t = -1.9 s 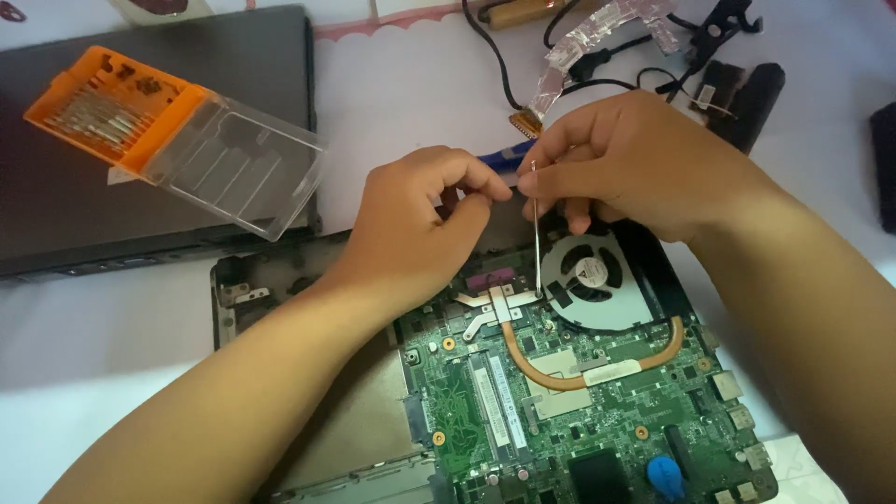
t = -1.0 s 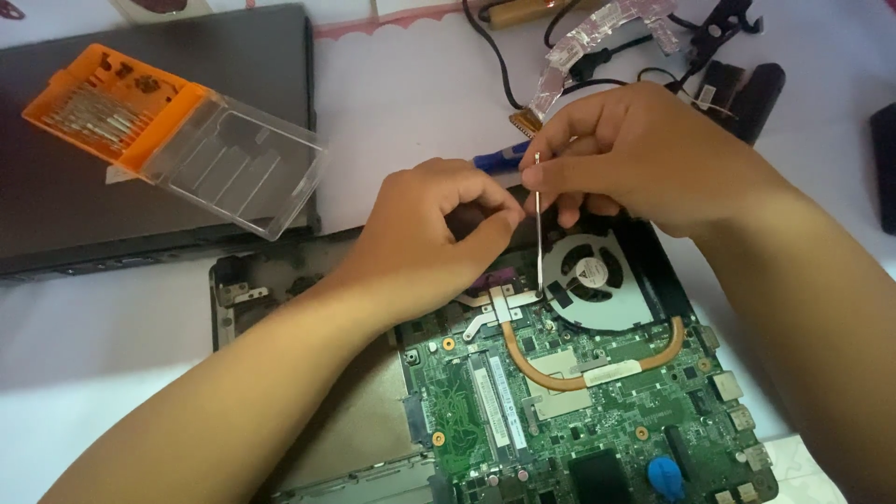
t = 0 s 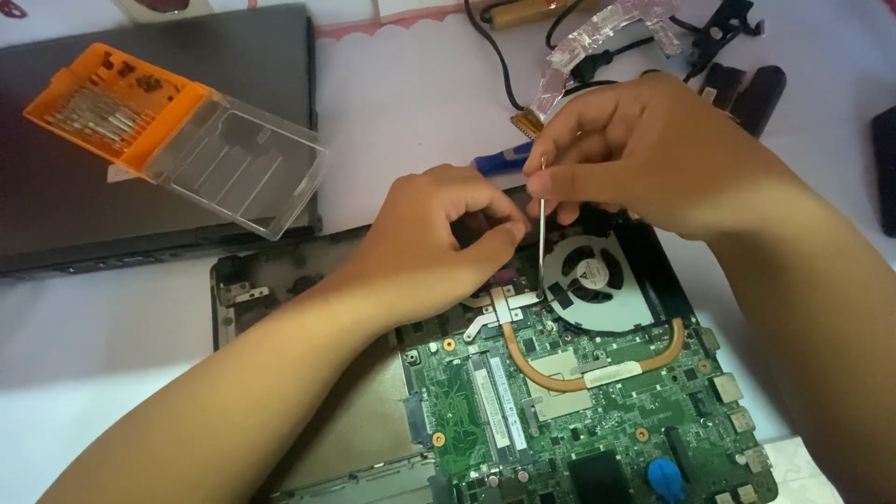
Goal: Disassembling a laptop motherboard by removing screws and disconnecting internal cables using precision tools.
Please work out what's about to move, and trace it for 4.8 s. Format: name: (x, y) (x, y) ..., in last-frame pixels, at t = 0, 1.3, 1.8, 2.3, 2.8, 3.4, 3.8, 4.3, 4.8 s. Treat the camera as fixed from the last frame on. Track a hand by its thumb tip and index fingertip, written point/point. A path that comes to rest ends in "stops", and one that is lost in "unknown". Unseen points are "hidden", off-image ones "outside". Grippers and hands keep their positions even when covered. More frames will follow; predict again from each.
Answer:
thin metal screwdriver bit: (542, 225) (560, 276) (567, 272) (567, 264) (564, 264) stops
left hand: (514, 227)/(525, 238) (575, 302)/(572, 291) (581, 300)/(563, 294) (585, 298)/(560, 284) (585, 305)/(552, 291) (564, 287)/(531, 299) (566, 290)/(562, 276) (566, 290)/(566, 281) (577, 302)/(556, 288)
right hand: (534, 186)/(529, 182) (569, 284)/(552, 255) (573, 283)/(568, 266) (567, 274)/(546, 238) (564, 284)/(538, 243) (555, 275)/(542, 248) (557, 272)/(539, 243) (559, 272)/(536, 250) (556, 288)/(539, 266)

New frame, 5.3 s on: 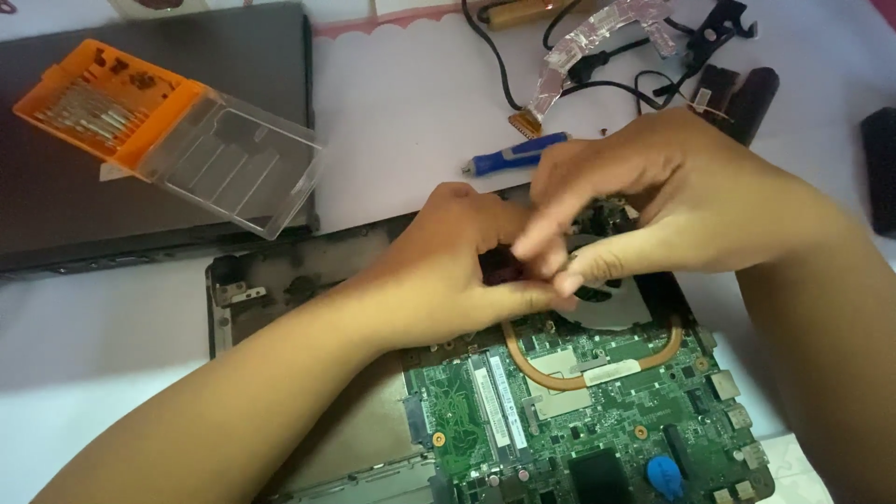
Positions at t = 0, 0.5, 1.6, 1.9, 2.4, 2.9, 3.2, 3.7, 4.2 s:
thin metal screwdriver bit: (560, 266) (585, 157) (571, 194) (569, 169) hidden hidden hidden (546, 248) (546, 243)
left hand: (579, 299)/(545, 291) (537, 309)/(533, 289) (530, 295)/(515, 296) (531, 261)/(529, 274) (445, 402)/(456, 248) (445, 404)/(448, 269) (446, 402)/(451, 264) (441, 387)/(454, 262) (405, 309)/(445, 304)
right hand: (559, 287)/(524, 246) (591, 145)/(595, 121) (554, 153)/(548, 142) (575, 141)/(555, 147) (580, 350)/(525, 246) (577, 343)/(559, 258) (575, 342)/(554, 260) (577, 346)/(552, 253) (578, 344)/(558, 254)

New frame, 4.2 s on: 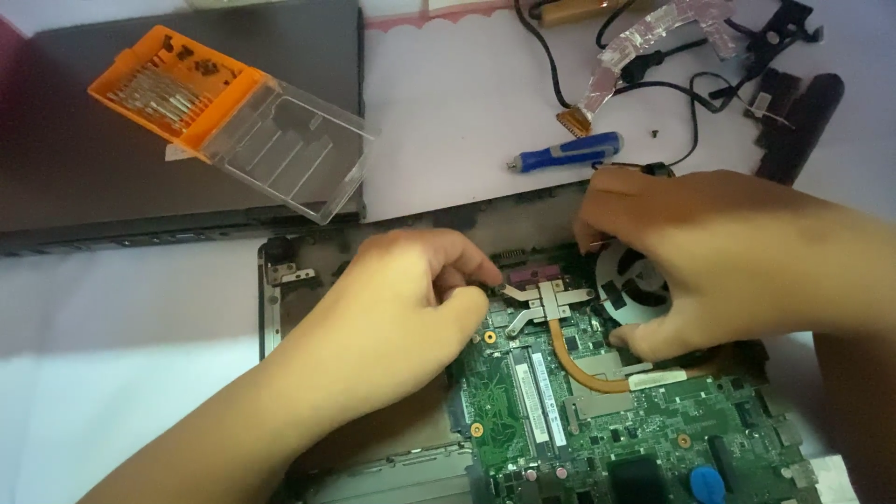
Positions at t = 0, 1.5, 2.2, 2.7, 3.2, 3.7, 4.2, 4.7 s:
thin metal screwdriver bit: (599, 242) (594, 245) (595, 244) (595, 242) (593, 242) (596, 242) (664, 237) (777, 229)
cooling fan with copper heat pipe: (647, 286) (642, 283) (643, 284) (645, 282) (643, 283) (644, 283) (667, 285) (667, 285)
left hand: (464, 298)/(499, 296) (488, 277)/(499, 298) (478, 290)/(496, 301) (485, 283)/(497, 301) (490, 285)/(496, 300) (493, 284)/(490, 305) (489, 289)/(495, 305) (552, 450)/(584, 284)
right hand: (628, 346)/(612, 254) (624, 341)/(600, 258) (622, 338)/(603, 257) (624, 340)/(601, 253) (624, 337)/(601, 260) (628, 337)/(591, 257) (622, 315)/(583, 229) (875, 275)/(858, 236)

